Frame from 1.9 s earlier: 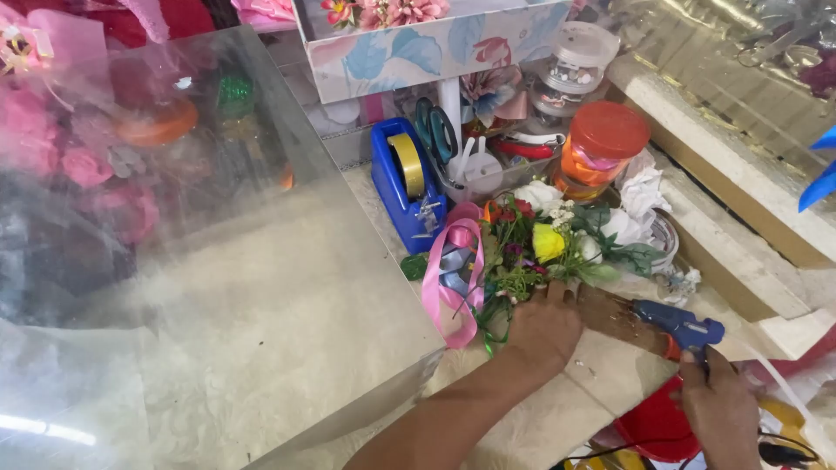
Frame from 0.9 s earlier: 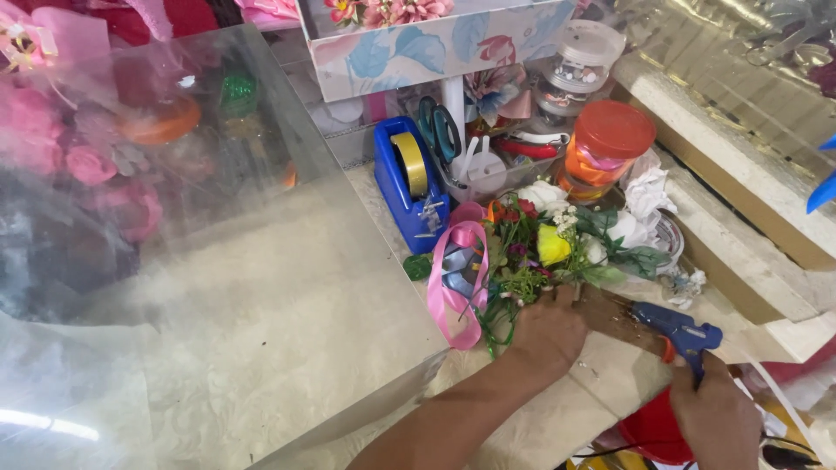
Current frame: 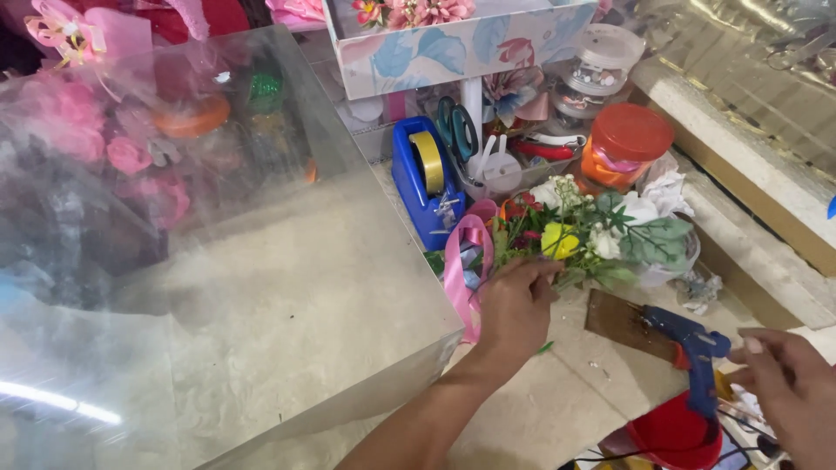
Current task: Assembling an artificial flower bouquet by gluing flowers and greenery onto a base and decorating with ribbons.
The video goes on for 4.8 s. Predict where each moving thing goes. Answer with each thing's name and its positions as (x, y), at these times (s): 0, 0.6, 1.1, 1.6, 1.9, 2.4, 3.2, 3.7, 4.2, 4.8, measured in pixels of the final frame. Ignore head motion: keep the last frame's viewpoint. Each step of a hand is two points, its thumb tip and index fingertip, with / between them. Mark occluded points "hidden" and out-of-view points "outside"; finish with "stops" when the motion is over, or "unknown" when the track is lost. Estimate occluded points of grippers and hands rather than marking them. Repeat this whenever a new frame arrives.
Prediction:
white rose sprig with leaves and tiny blossoms: (631, 217) (604, 177) (656, 114) (586, 143) (597, 167) (597, 140) (543, 95) (510, 119) (504, 155) (504, 155)
single cream rose: (547, 195) (547, 195) (547, 195) (547, 195) (547, 195) (547, 195) (547, 195) (547, 195) (548, 198) (647, 34)
small magenta flower: hidden hidden hidden (521, 253) (503, 250) (517, 243) (526, 248) (521, 251) (506, 247) (504, 248)
left hand: (540, 278)/(561, 265) (527, 278)/(547, 261) (516, 265)/(500, 241) (520, 260)/(536, 276) (508, 253)/(526, 265) (518, 253)/(528, 267) (522, 264)/(531, 260) (517, 263)/(524, 262) (503, 267)/(512, 261) (502, 265)/(512, 258)
right hand: (752, 337)/(744, 331) (544, 230)/(533, 231) (585, 187)/(574, 183) (553, 234)/(540, 235) (548, 245)/(530, 235) (555, 212)/(548, 215) (530, 166)/(532, 166) (524, 171)/(555, 141) (558, 209)/(555, 193) (669, 42)/(676, 44)

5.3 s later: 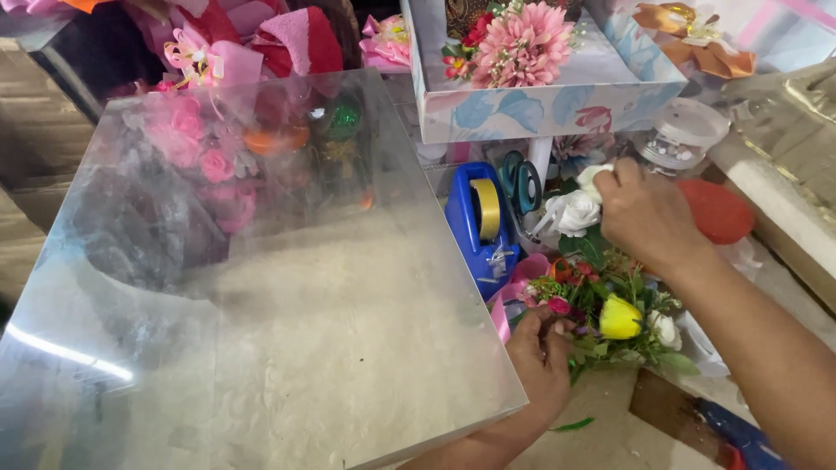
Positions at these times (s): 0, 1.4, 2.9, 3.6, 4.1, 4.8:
cream rose bunch with pale leaves: (662, 330) (662, 330) (681, 261) (637, 269) (616, 234) (656, 205)
pink blossom sprig: hidden hidden (634, 179) (737, 143) (646, 261) (698, 247)
thin gold ribbon: hidden hidden (573, 287) (573, 287) (573, 287) (702, 326)
left hand: (554, 324)/(564, 320) (545, 333)/(555, 340) (626, 358)/(588, 291) (575, 303)/(587, 277) (565, 296)/(577, 272) (571, 302)/(598, 292)
right hand: (624, 190)/(610, 183) (618, 216)/(631, 210) (672, 258)/(678, 239) (672, 213)/(675, 202) (609, 327)/(599, 318) (617, 297)/(618, 298)

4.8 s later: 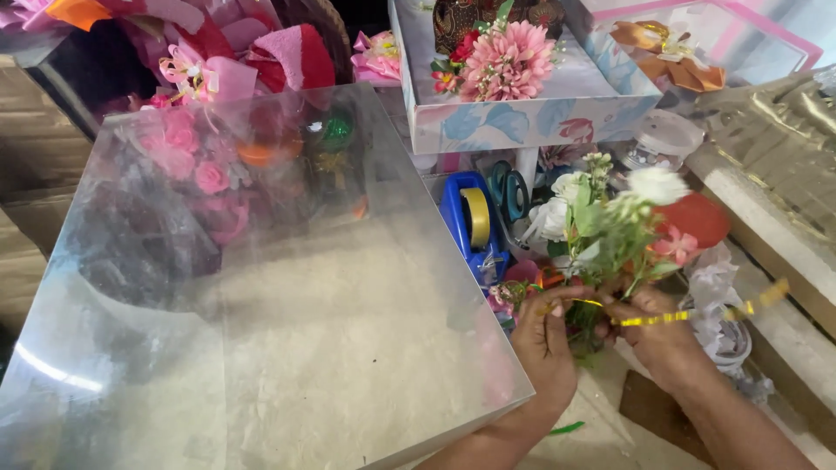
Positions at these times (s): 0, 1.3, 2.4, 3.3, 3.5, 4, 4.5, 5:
cream rose bunch with pale leaves: (631, 209) (682, 173) (592, 189) stops
pink blossom sprig: (673, 248) (694, 156) (636, 185) stops
thin gold ribbon: (666, 316) (622, 354) (619, 356) (594, 362) (584, 364) stops
small magenta flower: hidden hidden hidden hidden hidden hidden (590, 331) (588, 309)
left hand: (555, 303)/(580, 292) (541, 305)/(566, 306) (541, 306)/(565, 307) outside/(619, 439) unknown
right hand: (601, 299)/(601, 299) (622, 228)/(641, 220) (627, 258)/(628, 178) (624, 286)/(604, 269) (567, 337)/(530, 323) (586, 318)/(573, 304) (581, 348)/(598, 334) (609, 323)/(587, 297)

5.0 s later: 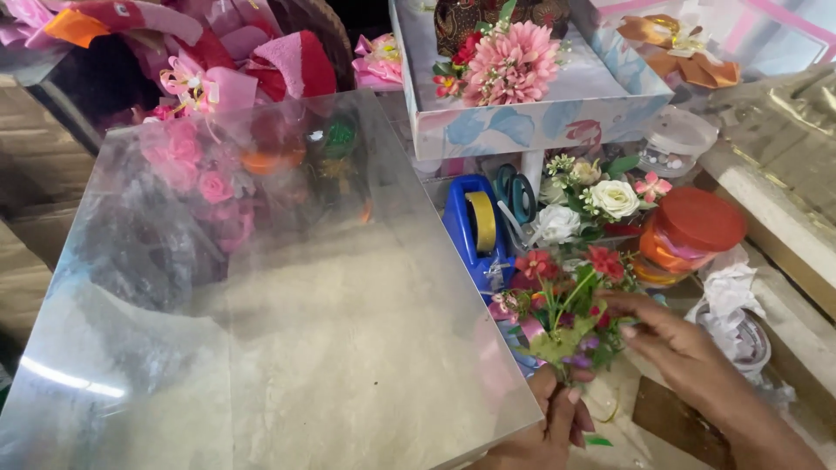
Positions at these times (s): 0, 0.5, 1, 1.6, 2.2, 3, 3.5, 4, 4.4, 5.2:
small magenta flower: (600, 316) (602, 350) hidden hidden hidden hidden hidden hidden hidden hidden
red flower sprig: (570, 285) (559, 280) (587, 288) (712, 190) (745, 167) (645, 208) (617, 228) (617, 228) (614, 242) (642, 206)
purple daisy sprig: (584, 352) (584, 352) (584, 352) (584, 352) (584, 352) (584, 352) (584, 352) (584, 352) (584, 352) (633, 330)
left hand: (574, 389)/(587, 388) (576, 379)/(589, 389) (575, 385)/(592, 388) (575, 414)/(581, 383) (562, 407)/(572, 385) (556, 401)/(573, 384) (581, 396)/(596, 378) (632, 363)/(622, 294) (609, 351)/(593, 294) (639, 347)/(646, 280)
right hand: (622, 330)/(598, 302) (611, 338)/(587, 313) (605, 342)/(578, 315) (652, 206)/(658, 218) (694, 194)/(696, 209) (637, 224)/(642, 227) (673, 290)/(667, 267) (646, 307)/(639, 272) (619, 257)/(624, 239) (616, 217)/(640, 238)

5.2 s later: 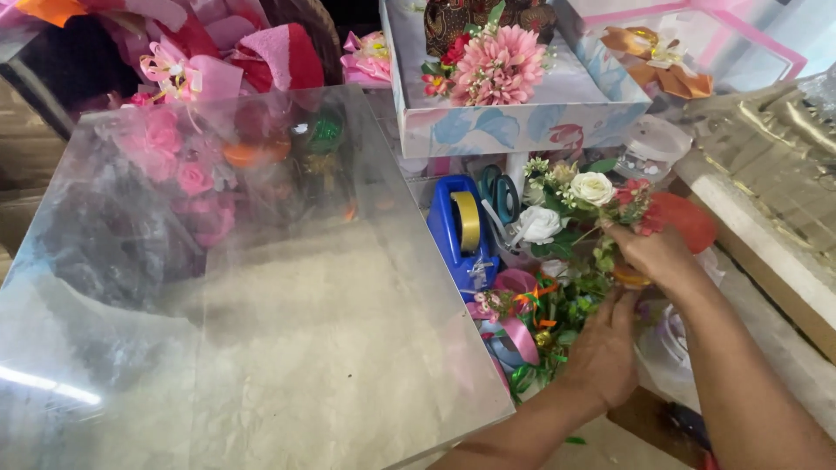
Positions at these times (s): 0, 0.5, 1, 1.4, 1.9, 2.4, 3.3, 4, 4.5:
red flower sprig: (630, 215) (633, 216) (672, 181) (605, 194) (606, 216) stops
purple daisy sprig: (646, 314) (651, 323) (656, 365) (596, 415) (576, 418) (592, 407) (595, 291) (582, 350) (641, 288)
left hand: (624, 352)/(633, 288) (641, 332)/(645, 293) (677, 412)/(690, 407) (585, 413)/(607, 415) (559, 392)/(583, 395) (540, 384)/(566, 370) (610, 439)/(609, 463) (605, 406)/(599, 421) (588, 396)/(589, 356)
right hand: (604, 226)/(626, 246) (612, 223)/(646, 251) (648, 190)/(655, 215) (594, 215)/(593, 228) (648, 245)/(652, 225) (586, 402)/(582, 370) (632, 318)/(635, 339) (596, 391)/(602, 402) (603, 346)/(621, 363)

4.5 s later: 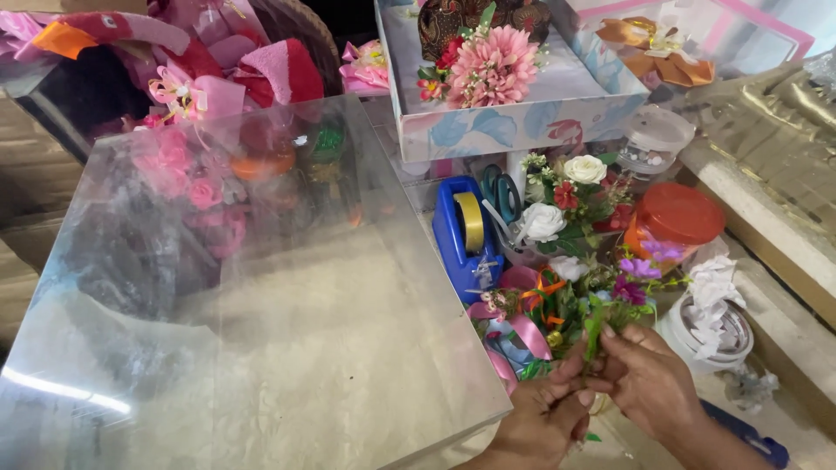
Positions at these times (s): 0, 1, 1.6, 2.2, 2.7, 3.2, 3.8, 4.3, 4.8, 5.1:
purple daisy sprig: (636, 277) (621, 272) (598, 176) (575, 220) (582, 220) stops
blue rosebud sprig: (604, 305) (604, 305) (604, 305) (604, 305) (582, 318) (600, 298) (563, 324) (615, 304) (721, 265) (699, 219)
orange ribbon bow: (543, 292) (543, 292) (543, 292) (543, 292) (543, 292) (543, 292) (543, 292) (543, 292) (565, 302) (570, 299)
left hand: (592, 388)/(592, 348) (585, 402)/(603, 404) (566, 411)/(586, 415) (574, 413)/(589, 414) (553, 388)/(567, 370) (554, 392)/(566, 343) (550, 371)/(570, 367) (518, 341)/(544, 355) (561, 370)/(584, 362) (563, 380)/(574, 375)
right hand: (606, 337)/(624, 354) (624, 331)/(618, 352) (609, 206)/(623, 244) (587, 241)/(611, 239) (617, 332)/(602, 316) (600, 357)/(581, 315) (616, 334)/(604, 330) (594, 426)/(598, 410) (688, 281)/(700, 284) (661, 238)/(667, 205)

